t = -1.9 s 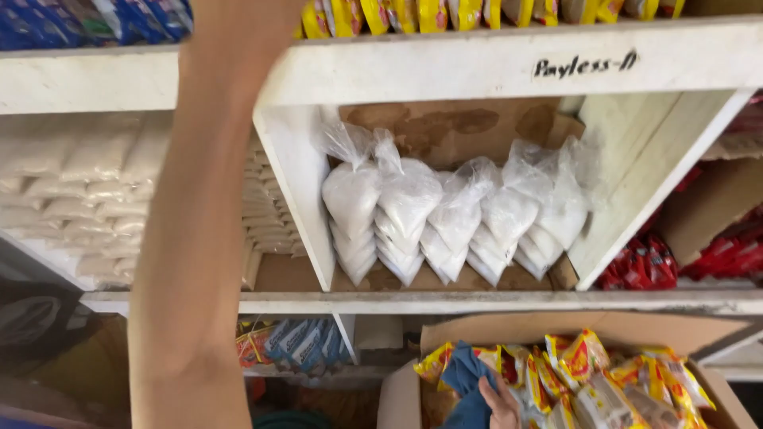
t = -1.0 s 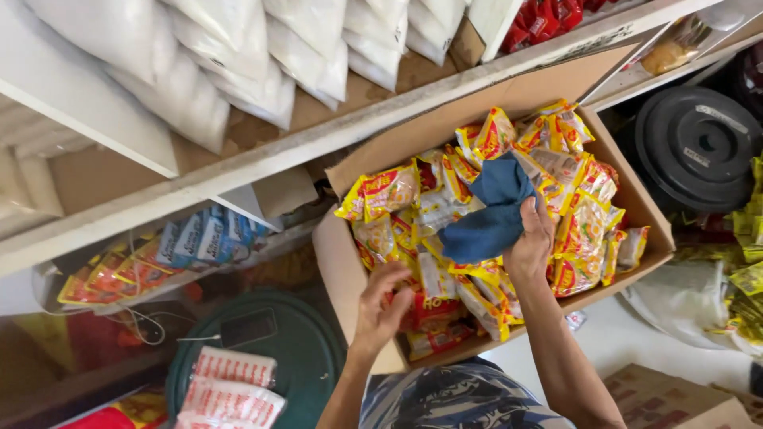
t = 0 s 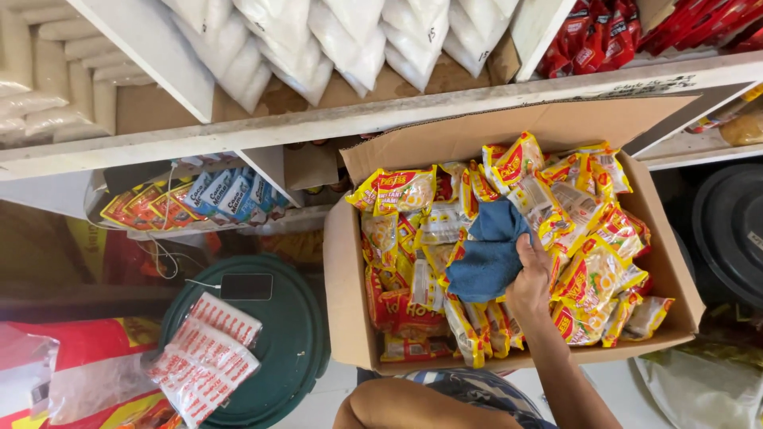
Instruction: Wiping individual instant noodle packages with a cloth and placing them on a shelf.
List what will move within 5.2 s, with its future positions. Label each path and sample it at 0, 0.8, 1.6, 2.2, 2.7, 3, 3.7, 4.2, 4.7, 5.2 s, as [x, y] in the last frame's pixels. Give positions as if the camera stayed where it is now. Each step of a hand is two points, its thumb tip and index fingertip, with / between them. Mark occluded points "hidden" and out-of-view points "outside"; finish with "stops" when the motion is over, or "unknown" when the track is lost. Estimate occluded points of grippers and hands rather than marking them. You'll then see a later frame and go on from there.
blue cloth: [489, 253] [493, 242] [378, 244] [406, 277] [408, 293] [415, 268] [387, 282] [418, 281] [339, 294] [359, 299]
yellow instant noodle packet: [402, 191] [405, 181] [367, 272] [387, 297] [386, 312] [384, 308] [380, 314] [369, 291] [338, 292] [338, 279]
left hand: outside/[552, 422] [399, 190]/[381, 185] [367, 260]/[364, 268] [331, 291]/[361, 274] [372, 303]/[383, 272] [367, 314]/[373, 272] [382, 317]/[376, 285] [351, 297]/[355, 274] [332, 281]/[347, 268] [311, 273]/[335, 252]
right hand: [520, 231]/[519, 216] [533, 225]/[528, 210] [384, 275]/[382, 241] [394, 256]/[387, 235] [377, 262]/[373, 247] [401, 238]/[400, 221] [378, 275]/[364, 262] [410, 253]/[406, 238] [344, 308]/[331, 279] [380, 328]/[356, 320]

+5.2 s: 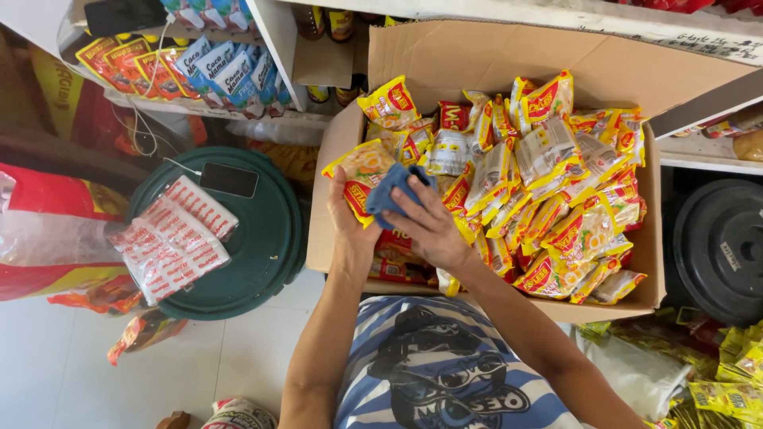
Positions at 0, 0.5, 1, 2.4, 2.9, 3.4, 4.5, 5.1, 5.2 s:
blue cloth: [391, 193] [418, 216] [419, 179] [385, 205] [381, 214] [381, 189] [356, 195] [378, 191] [380, 205]
yellow instant noodle packet: [362, 179] [389, 182] [397, 169] [366, 208] [364, 206] [373, 196] [383, 200] [362, 203] [362, 206]
left hand: [333, 168]/[361, 155] [364, 182]/[366, 163] [376, 176]/[374, 147] [350, 211]/[366, 199] [346, 207]/[365, 196] [346, 203]/[364, 193] [352, 225]/[354, 198] [341, 204]/[367, 194] [345, 203]/[369, 196]
right hand: [406, 225]/[382, 213] [426, 195]/[434, 156] [395, 206]/[416, 162] [365, 206]/[373, 174] [361, 195]/[372, 166] [349, 225]/[366, 191] [340, 217]/[342, 188] [355, 226]/[362, 196] [356, 246]/[362, 212]

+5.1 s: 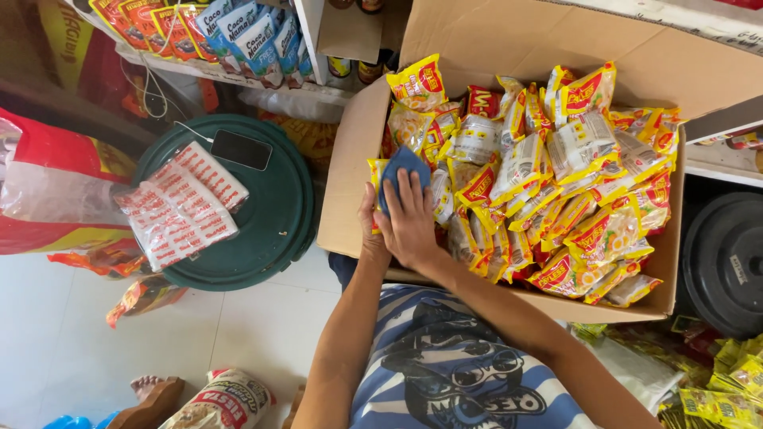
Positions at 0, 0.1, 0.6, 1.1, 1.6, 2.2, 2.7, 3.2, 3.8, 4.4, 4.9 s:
blue cloth: [403, 176] [404, 191] [410, 206] [413, 206] [385, 198] [387, 196] [431, 225] [447, 201] [407, 184] [384, 194] [399, 184]
yellow instant noodle packet: [383, 188] [384, 191] [383, 195] [391, 195] [382, 214] [403, 185] [421, 176] [396, 190] [385, 191] [400, 179] [378, 194]
left hand: [362, 188]/[389, 179] [366, 188]/[392, 182] [365, 193]/[382, 182] [359, 185]/[392, 177] [373, 189]/[386, 189] [376, 224]/[384, 184] [395, 195]/[391, 170] [353, 183]/[386, 168] [359, 184]/[389, 173] [376, 202]/[398, 190] [353, 182]/[384, 168]
right hand: [376, 212]/[385, 181] [377, 233]/[386, 198] [397, 179]/[412, 149] [407, 225]/[410, 194] [377, 188]/[370, 161] [369, 229]/[380, 184] [426, 206]/[442, 156] [449, 176]/[462, 148] [393, 175]/[402, 149] [375, 232]/[366, 206] [382, 165]/[382, 146]

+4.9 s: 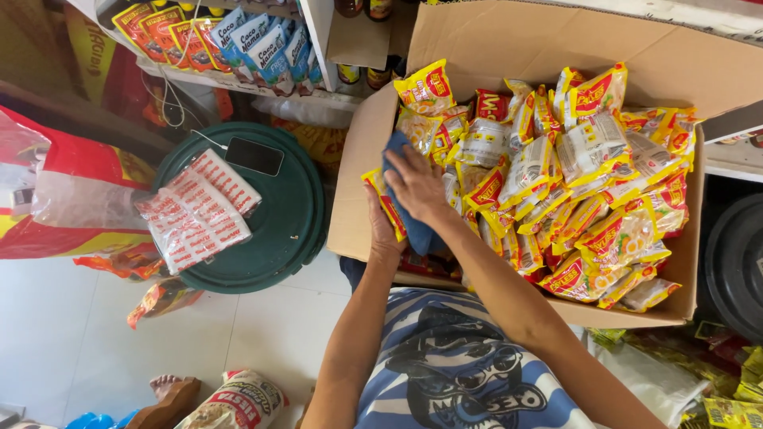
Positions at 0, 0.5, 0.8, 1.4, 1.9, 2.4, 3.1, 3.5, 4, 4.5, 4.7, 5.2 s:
blue cloth: [405, 191] [388, 203] [376, 199] [416, 205] [383, 198] [388, 195] [390, 199] [387, 199] [414, 203] [383, 197] [382, 190] [414, 209]
yellow instant noodle packet: [385, 200] [410, 192] [414, 192] [392, 193] [408, 186] [404, 189] [408, 184] [411, 189] [394, 189] [407, 184] [412, 188] [391, 183]
left hand: [360, 189]/[391, 174] [372, 221]/[378, 202] [373, 212]/[366, 194] [361, 185]/[393, 173] [358, 212]/[374, 184] [365, 196]/[379, 172] [372, 199]/[394, 185] [373, 204]/[383, 179] [366, 187]/[387, 174] [372, 217]/[378, 188] [365, 209]/[369, 180] [363, 183]/[396, 169]
right hand: [388, 172]/[388, 153] [387, 221]/[391, 191] [366, 198]/[364, 173] [408, 178]/[421, 156] [374, 236]/[365, 206] [369, 194]/[365, 169] [388, 217]/[391, 186] [368, 190]/[366, 165] [401, 201]/[417, 168] [372, 224]/[371, 193] [369, 199]/[372, 172] [409, 164]/[423, 150]

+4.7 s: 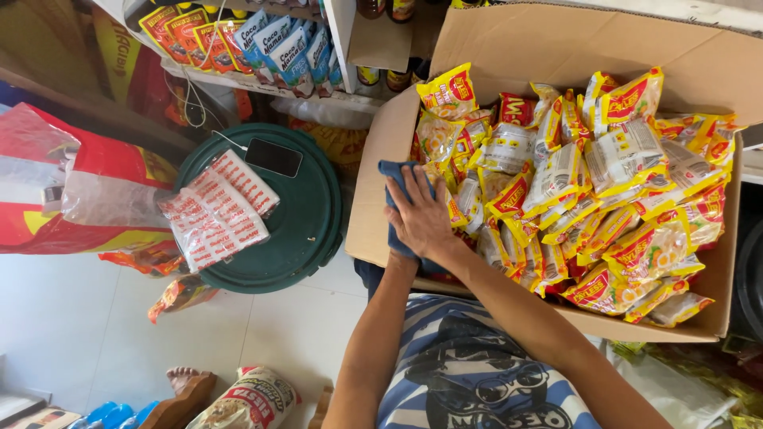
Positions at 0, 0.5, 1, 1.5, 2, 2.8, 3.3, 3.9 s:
blue cloth: [402, 197] [433, 215] [426, 202] [413, 213] [432, 210] [415, 202] [405, 207] [415, 196]
yellow instant noodle packet: [432, 194] [410, 188] [415, 184] [398, 185] [407, 191] [395, 190] [418, 179] [395, 189]
left hand: [383, 214]/[388, 184] [381, 188]/[415, 174] [381, 192]/[408, 183] [382, 195]/[406, 175] [379, 189]/[404, 177] [375, 190]/[403, 173] [387, 196]/[415, 179] [380, 193]/[403, 178]
right hand: [388, 205]/[391, 178] [430, 169]/[444, 155] [415, 226]/[417, 197] [400, 180]/[400, 155] [424, 201]/[438, 171] [402, 168]/[410, 146] [394, 233]/[415, 188] [394, 179]/[411, 144]

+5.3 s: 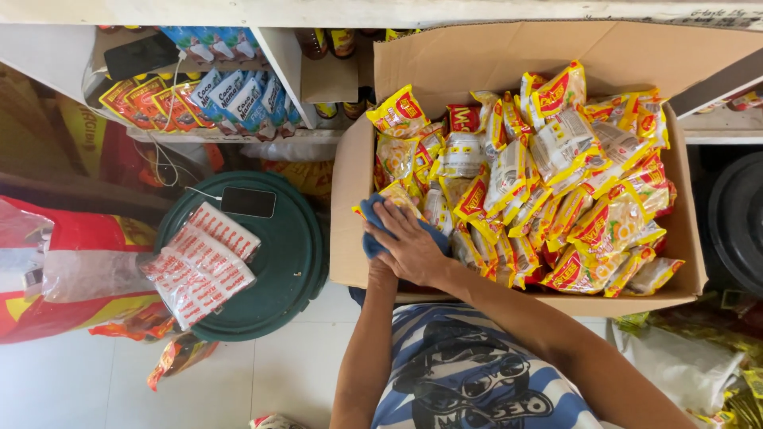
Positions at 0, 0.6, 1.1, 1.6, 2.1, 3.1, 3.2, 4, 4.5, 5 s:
blue cloth: [384, 226] [393, 216] [388, 213] [385, 226] [396, 214] [390, 202] [392, 202] [393, 220] [378, 226] [409, 227]
yellow instant noodle packet: [393, 204] [383, 212] [375, 217] [388, 198] [376, 216] [373, 206] [373, 213] [382, 199] [381, 208] [379, 216]
left hand: [352, 216]/[378, 202] [356, 209]/[383, 195] [351, 213]/[376, 198] [352, 216]/[374, 200] [355, 216]/[373, 199] [354, 209]/[376, 197] [358, 209]/[378, 198] [357, 236]/[375, 213] [359, 221]/[365, 198] [389, 226]/[380, 207]
right hand: [375, 253]/[364, 225] [394, 239]/[384, 211] [364, 199]/[365, 170] [374, 256]/[364, 232] [377, 200]/[382, 173] [380, 215]/[383, 182] [380, 202]/[385, 172] [377, 249]/[377, 213] [356, 224]/[351, 193] [398, 199]/[407, 182]

